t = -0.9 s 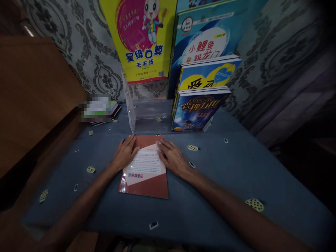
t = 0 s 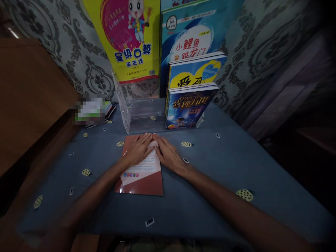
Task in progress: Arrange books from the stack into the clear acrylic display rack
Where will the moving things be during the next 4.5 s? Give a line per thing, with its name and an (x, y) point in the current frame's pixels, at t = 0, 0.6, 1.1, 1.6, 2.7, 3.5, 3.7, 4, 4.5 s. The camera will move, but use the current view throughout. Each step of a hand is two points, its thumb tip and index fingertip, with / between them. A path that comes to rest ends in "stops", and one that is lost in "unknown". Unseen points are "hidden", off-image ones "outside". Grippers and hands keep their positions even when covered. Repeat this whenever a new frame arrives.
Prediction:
left hand: (153, 147)/(153, 136) (158, 147)/(160, 138) (157, 148)/(162, 144) (155, 153)/(162, 151) (155, 176)/(164, 175) (144, 206)/(157, 198) (142, 186)/(151, 179) (137, 156)/(140, 147) (125, 204)/(132, 191)
right hand: (157, 147)/(150, 138) (161, 143)/(158, 129) (159, 143)/(155, 130) (160, 143)/(153, 137) (159, 144)/(151, 139) (158, 145)/(150, 139) (156, 147)/(150, 142) (156, 147)/(149, 144) (153, 150)/(148, 147)

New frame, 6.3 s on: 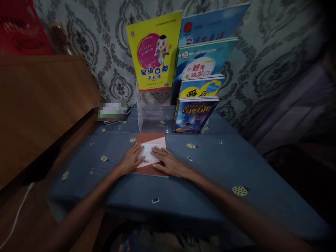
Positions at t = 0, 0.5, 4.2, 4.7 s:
orange-brown picture book: (150, 153) (150, 153) (159, 130) (158, 129)
left hand: (143, 158)/(144, 147) (143, 142)/(145, 136) (137, 127)/(146, 125) (137, 126)/(147, 125)
right hand: (152, 166)/(149, 153) (159, 142)/(157, 135) (171, 132)/(170, 139) (171, 132)/(170, 140)

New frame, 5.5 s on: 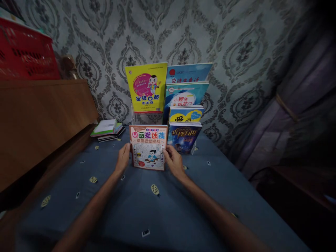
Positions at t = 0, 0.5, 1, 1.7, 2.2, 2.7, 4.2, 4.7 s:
orange-brown picture book: (149, 147) (147, 140) (146, 84) (146, 94) (147, 104) stops
left hand: (131, 143)/(134, 150) (133, 136)/(131, 142) (127, 82)/(127, 91) (131, 93)/(131, 99) (133, 102)/(133, 107) (133, 103)/(133, 107) (128, 111)/(129, 111) (114, 138)/(113, 132)
right hand: (163, 150)/(161, 150) (162, 142)/(160, 144) (163, 89)/(160, 86) (162, 97)/(159, 97) (160, 99)/(155, 91) (154, 118)/(149, 114) (155, 150)/(150, 148) (152, 166)/(146, 164)

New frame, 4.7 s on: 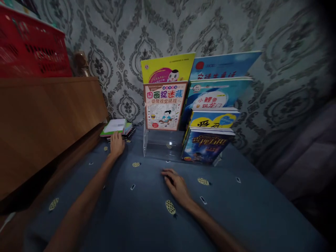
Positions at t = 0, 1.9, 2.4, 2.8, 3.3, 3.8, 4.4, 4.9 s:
thin white booklet: (115, 126) (119, 144) (122, 165) (131, 186) (175, 205) (175, 206) (183, 206) (188, 195)
left hand: (123, 140)/(122, 134) (117, 158)/(123, 153) (118, 180)/(126, 172) (114, 212)/(131, 198) outside/(180, 225) (180, 251)/(183, 224) outside/(195, 227) (201, 221)/(200, 210)

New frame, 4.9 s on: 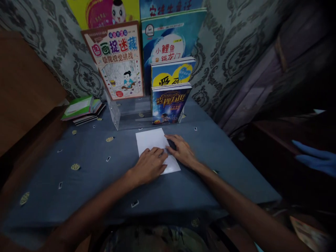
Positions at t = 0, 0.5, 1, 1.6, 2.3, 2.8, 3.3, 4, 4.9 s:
left hand: (166, 164)/(166, 158) (166, 145)/(168, 140) (157, 140)/(157, 133) (141, 141)/(141, 134) (161, 153)/(158, 136) (158, 159)/(163, 142) (164, 153)/(165, 138) (166, 151)/(167, 140) (152, 153)/(153, 137)
right hand: (167, 146)/(163, 136) (165, 162)/(164, 147) (165, 162)/(164, 147) (152, 146)/(148, 137) (159, 132)/(157, 127) (161, 135)/(156, 130) unknown

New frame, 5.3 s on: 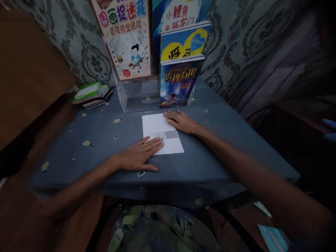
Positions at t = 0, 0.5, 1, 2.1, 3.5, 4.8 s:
thin white booklet: (161, 132) (165, 174) (147, 136) (151, 134) stops
left hand: (159, 172)/(166, 145) (152, 209)/(171, 201) (131, 105)/(134, 108) (141, 125)/(142, 117) (161, 156)/(173, 146) (160, 169)/(171, 154)
right hand: (166, 121)/(161, 115) (169, 157)/(161, 142) (175, 136)/(160, 139) (151, 124)/(149, 117) (149, 121)/(151, 119) (149, 125)/(147, 118)

